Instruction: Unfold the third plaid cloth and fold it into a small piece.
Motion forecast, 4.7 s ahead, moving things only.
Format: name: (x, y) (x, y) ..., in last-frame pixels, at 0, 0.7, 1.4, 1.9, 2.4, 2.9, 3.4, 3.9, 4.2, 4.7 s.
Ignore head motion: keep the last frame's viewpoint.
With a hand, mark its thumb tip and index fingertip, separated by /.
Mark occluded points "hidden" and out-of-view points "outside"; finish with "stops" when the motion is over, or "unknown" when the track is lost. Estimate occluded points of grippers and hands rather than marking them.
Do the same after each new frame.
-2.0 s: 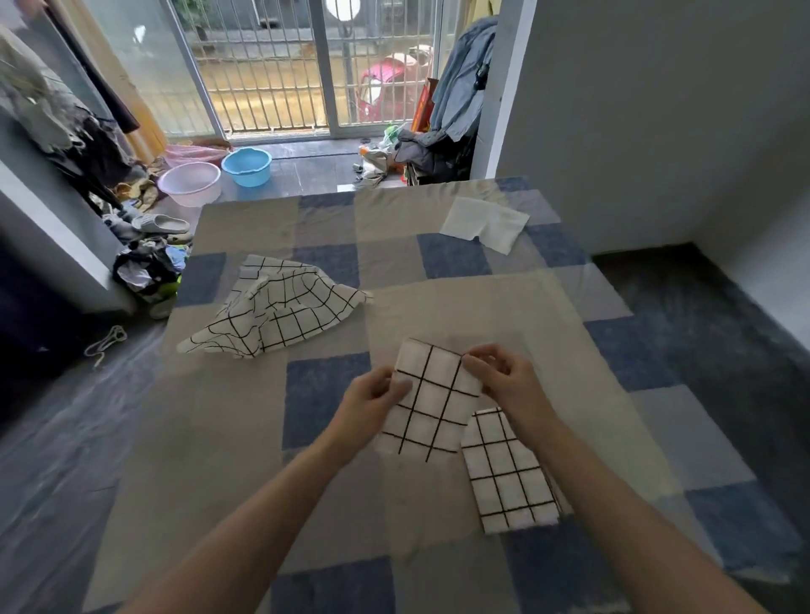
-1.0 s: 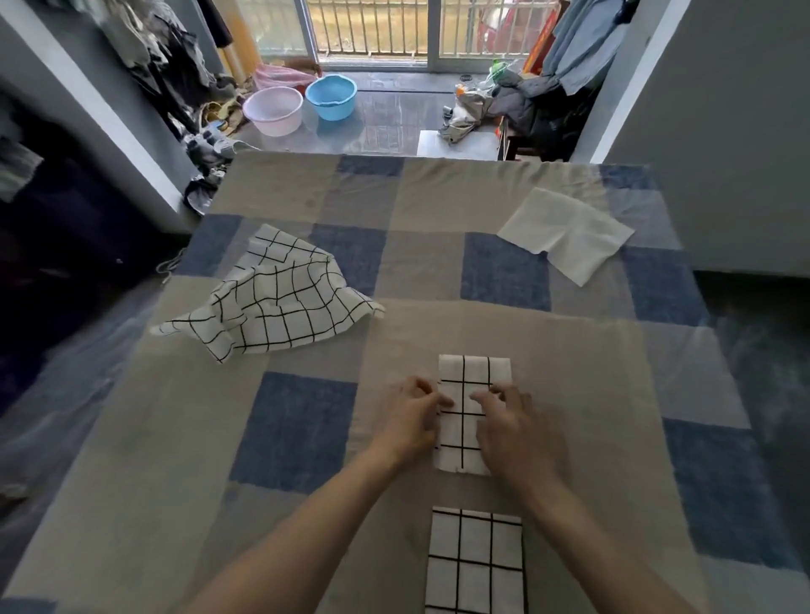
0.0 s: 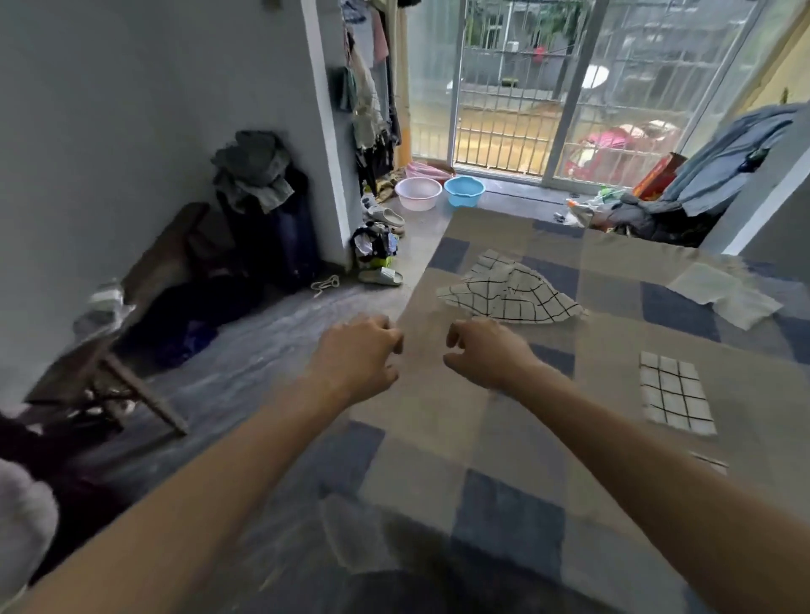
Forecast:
white plaid cloth with black grid: (510, 292) (510, 292) (510, 292) (510, 292) (510, 292) (511, 286) (523, 276) (534, 289) (521, 277) (513, 294)
left hand: (399, 362)/(400, 347) (192, 273)/(197, 270) (230, 194)/(234, 197) (309, 176)/(315, 180) (400, 223)/(397, 230) (458, 263)/(484, 261) (513, 239)/(540, 247) (552, 241)/(549, 245) (550, 217)/(551, 217) (566, 241)/(572, 240)
right hand: (444, 354)/(446, 343) (224, 258)/(231, 259) (258, 191)/(263, 196) (331, 188)/(333, 190) (422, 248)/(435, 250) (469, 291)/(498, 303) (550, 263)/(529, 265) (542, 274)/(549, 277) (532, 325)/(535, 321) (572, 354)/(586, 363)

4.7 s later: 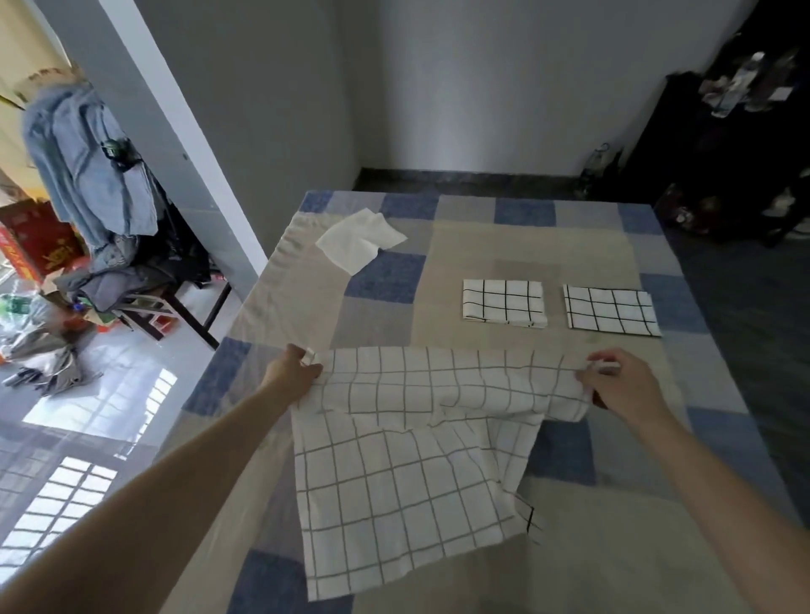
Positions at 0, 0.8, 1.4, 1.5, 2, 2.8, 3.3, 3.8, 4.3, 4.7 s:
white plaid cloth with black grid: (424, 453) (433, 417) (428, 425) (428, 425) (429, 430) (427, 440) (446, 455) stops
left hand: (320, 364)/(304, 356) (439, 430)/(444, 395) (413, 486)/(418, 448) (396, 505)/(399, 462) (370, 481)/(368, 481) (320, 503)/(338, 495) (313, 425)/(296, 441) (315, 456)/(311, 433) (296, 458)/(298, 438) (450, 487)/(459, 450)
right hand: (576, 377)/(586, 364) (445, 410)/(449, 379) (449, 490)/(449, 448) (472, 501)/(473, 466) (439, 530)/(448, 490) (532, 507)/(549, 519) (565, 424)/(565, 422) (568, 435)/(590, 426) (570, 453)/(589, 435) (506, 450)/(528, 418)

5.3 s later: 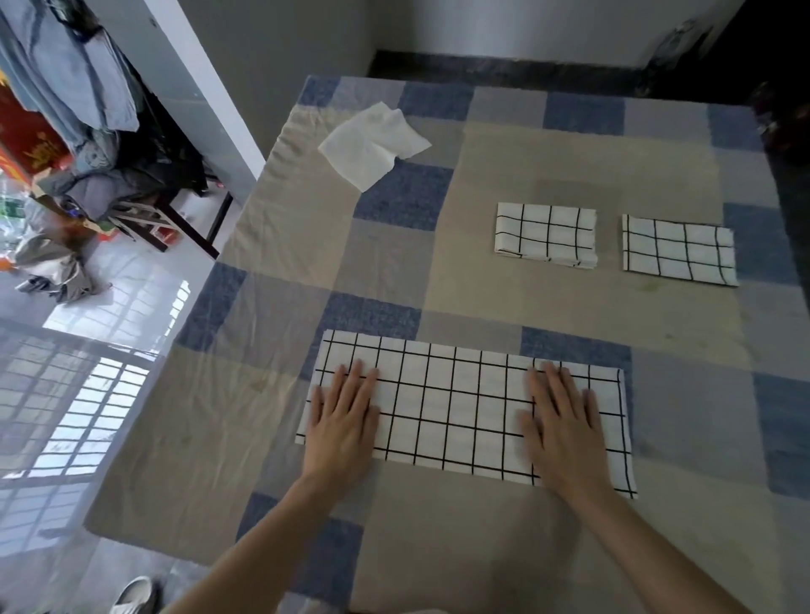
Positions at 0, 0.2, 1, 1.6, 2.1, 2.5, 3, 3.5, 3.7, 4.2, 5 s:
white plaid cloth with black grid: (463, 410) (463, 410) (463, 410) (463, 410) (461, 413) (450, 420) (421, 314) (439, 216) (427, 295) (375, 477) (401, 426)
left hand: (371, 405)/(367, 368) (421, 411)/(421, 370) (439, 428)/(444, 387) (457, 466)/(449, 383) (459, 466)/(449, 383) (458, 401)/(450, 368) (424, 233)/(433, 202) (400, 150)/(401, 142) (374, 307)/(400, 273) (347, 445)/(377, 458) (385, 442)/(411, 394)
right hand: (527, 411)/(538, 372) (536, 411)/(547, 372) (454, 420)/(462, 377) (606, 460)/(626, 431) (597, 456)/(624, 483) (573, 407)/(564, 412) (582, 153)/(571, 154) (583, 123)/(596, 134) (504, 313)/(523, 317) outside/(426, 599) (458, 413)/(472, 422)

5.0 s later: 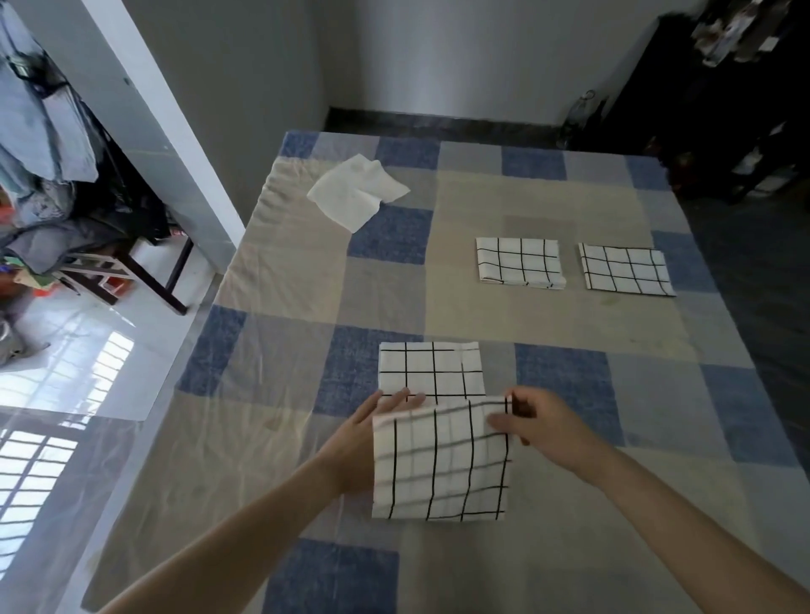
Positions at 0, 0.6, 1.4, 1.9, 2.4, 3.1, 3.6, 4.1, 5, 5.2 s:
white plaid cloth with black grid: (439, 437) (433, 412) (434, 404) (434, 404) (434, 404) (434, 410) (435, 403) (448, 351) (432, 418) (433, 418)
left hand: (409, 463)/(428, 414) (391, 457)/(399, 407) (444, 441)/(448, 403) (437, 440)/(436, 398) (445, 476)/(427, 396) (422, 469)/(402, 397) (395, 399)/(364, 370) (396, 336)/(399, 342) (378, 423)/(378, 394) (405, 434)/(423, 412)
right hand: (487, 419)/(500, 426) (462, 359)/(470, 369) (459, 350)/(475, 329) (459, 421)/(467, 386) (440, 437)/(443, 400) (459, 393)/(476, 385) (453, 379)/(447, 380) (477, 343)/(466, 339) (478, 441)/(491, 461) (480, 440)/(492, 460)

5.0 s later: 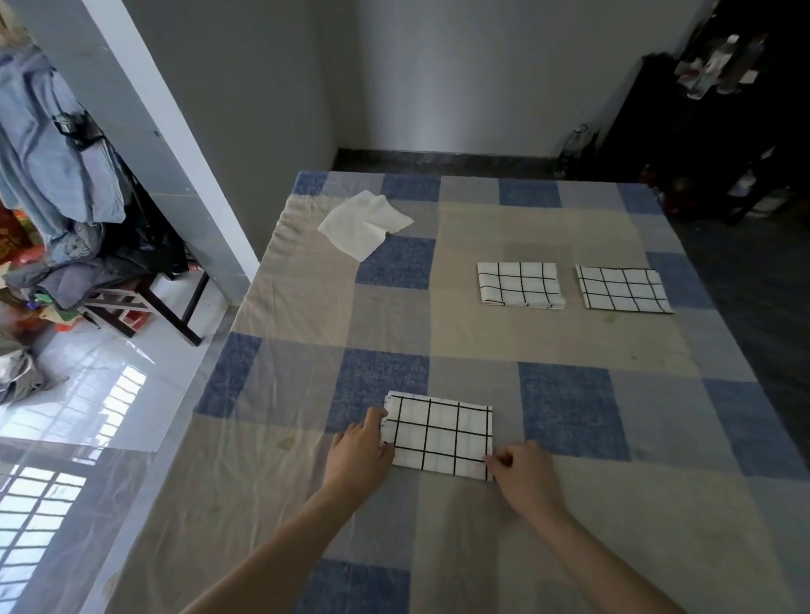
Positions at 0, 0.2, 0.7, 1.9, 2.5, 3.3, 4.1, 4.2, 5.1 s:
white plaid cloth with black grid: (438, 434) (439, 434) (443, 432) (440, 435) (444, 434) (426, 389) (422, 334) (416, 305) (410, 274)
left hand: (387, 441)/(386, 412) (413, 451)/(430, 429) (436, 458)/(436, 420) (435, 468)/(418, 404) (421, 445)/(417, 399) (374, 394)/(378, 393) (367, 363)/(372, 366) (360, 376)/(355, 372) (358, 447)/(331, 396)
right hand: (485, 457)/(497, 476) (487, 457)/(499, 476) (484, 450)/(497, 445) (467, 425)/(474, 403) (464, 424)/(465, 418) (458, 396)/(457, 383) (469, 344)/(474, 344) (460, 314)/(465, 313) (431, 293)/(432, 293)

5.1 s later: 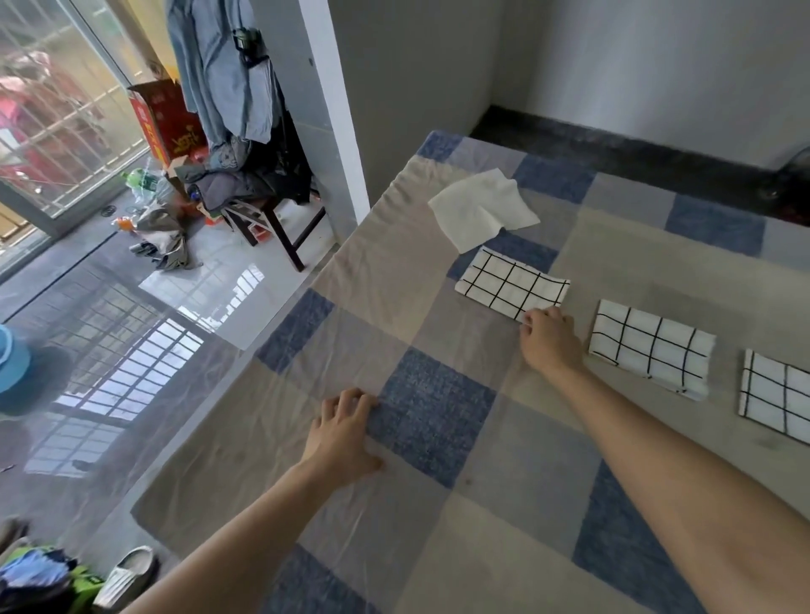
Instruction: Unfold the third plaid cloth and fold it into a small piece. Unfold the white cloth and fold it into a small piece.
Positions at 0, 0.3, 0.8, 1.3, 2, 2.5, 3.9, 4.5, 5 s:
left hand: (384, 461)/(378, 395) (353, 448)/(355, 397) (66, 482)/(71, 448) outside outside outside (378, 126)/(392, 131) (464, 166)/(484, 169) (492, 186)/(506, 191)
right hand: (529, 321)/(530, 320) (457, 339)/(462, 317) (153, 426)/(172, 397) outside outside (19, 149)/(32, 145) (401, 166)/(415, 171) (423, 202)/(430, 212) (451, 199)/(445, 207)

